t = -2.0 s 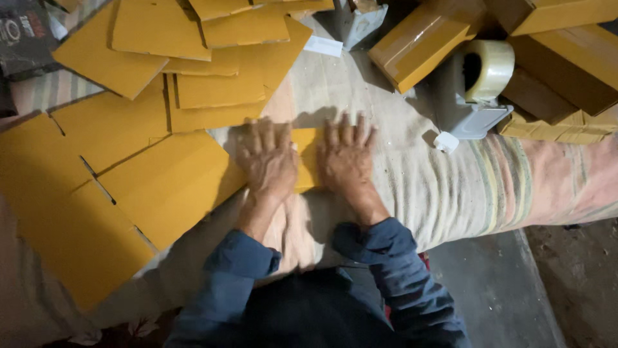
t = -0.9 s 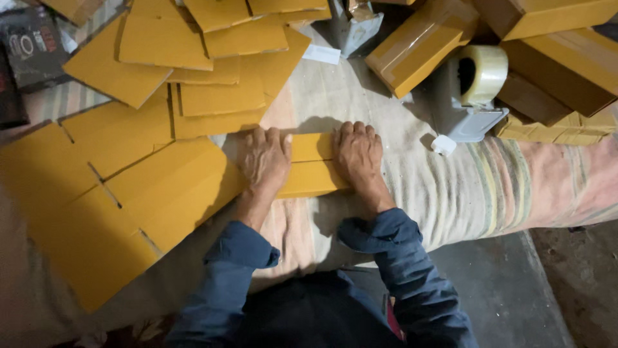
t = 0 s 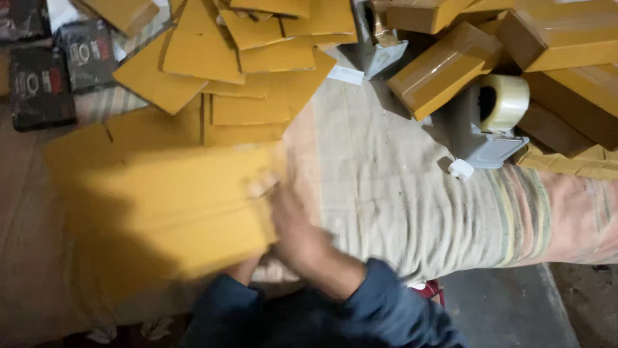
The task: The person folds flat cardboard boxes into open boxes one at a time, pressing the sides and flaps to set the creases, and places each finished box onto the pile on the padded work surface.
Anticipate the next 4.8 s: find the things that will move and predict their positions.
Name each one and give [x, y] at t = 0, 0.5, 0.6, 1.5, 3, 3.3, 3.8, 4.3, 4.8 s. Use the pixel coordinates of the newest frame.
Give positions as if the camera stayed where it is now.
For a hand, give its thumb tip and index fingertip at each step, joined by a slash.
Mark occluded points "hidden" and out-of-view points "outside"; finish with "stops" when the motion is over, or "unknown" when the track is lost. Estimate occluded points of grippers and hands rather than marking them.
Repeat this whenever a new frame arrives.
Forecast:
yellow cardboard box: [179, 215] [156, 215] [156, 218] [186, 168] [212, 188] stops
yellow cardboard box: [157, 216] [157, 216] [157, 216] [365, 125] [342, 168] [344, 168] [340, 165] [338, 165] [330, 172]
left hand: [274, 197]/[259, 165] [156, 200]/[108, 204] [144, 203]/[95, 218] [200, 163]/[163, 150] [265, 120]/[291, 125] [267, 165]/[254, 138] [327, 202]/[313, 174] [325, 190]/[309, 148] [308, 170]/[297, 152]
right hand: [289, 204]/[280, 163] [258, 181]/[264, 160] [247, 180]/[250, 170] [423, 171]/[413, 163] [384, 188]/[404, 154] [378, 183]/[387, 167] [332, 183]/[337, 117] [376, 148]/[369, 152] [345, 156]/[380, 118]

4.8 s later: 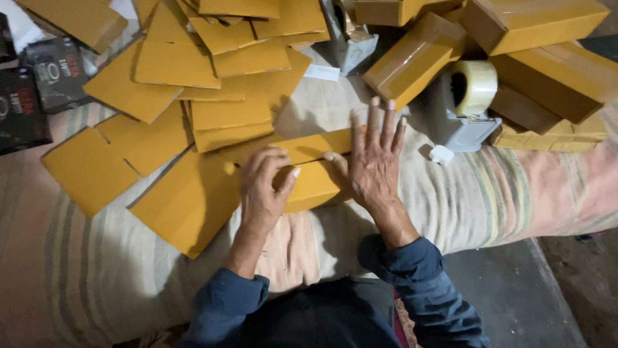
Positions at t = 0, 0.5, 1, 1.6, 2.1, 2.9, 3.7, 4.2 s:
left hand: [293, 169]/[280, 153] [274, 173]/[282, 164] [272, 174]/[277, 156] [313, 154]/[307, 135] [332, 148]/[322, 140] [305, 150]/[303, 142] [307, 149]/[303, 140] [309, 150]/[303, 126]
right hand: [328, 153]/[359, 112] [289, 168]/[301, 133] [284, 161]/[290, 131] [342, 144]/[346, 128] [340, 146]/[348, 134] [314, 148]/[318, 142] [310, 146]/[319, 143] [304, 211]/[313, 142]

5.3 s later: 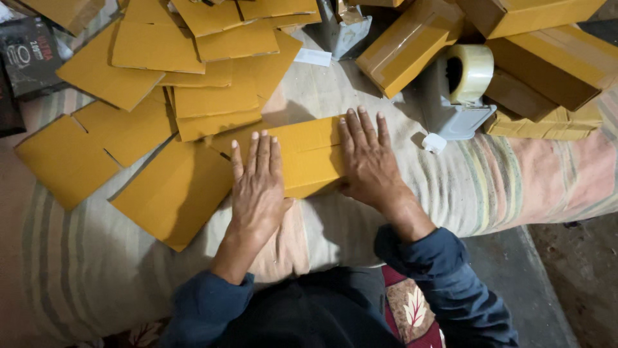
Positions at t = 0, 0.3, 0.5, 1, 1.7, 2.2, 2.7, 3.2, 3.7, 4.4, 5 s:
yellow cardboard box: [307, 158] [308, 154] [310, 155] [314, 161] [316, 158] [307, 166] [303, 166] [302, 169] [304, 172] stops
left hand: [297, 200]/[275, 138] [308, 199]/[292, 139] [301, 187]/[270, 140] [275, 159]/[259, 155] [282, 180]/[256, 144] [293, 201]/[259, 169] [304, 200]/[291, 175] [287, 186]/[257, 150] [275, 176]/[267, 158] [262, 174]/[264, 157] [254, 177]/[253, 158]
right hand: [334, 189]/[341, 121] [317, 197]/[323, 128] [328, 183]/[346, 123] [339, 146]/[355, 127] [354, 184]/[363, 121] [349, 174]/[353, 165] [314, 170]/[309, 129] [334, 155]/[343, 141] [286, 175]/[299, 141] [329, 149]/[346, 122] [261, 171]/[267, 138]

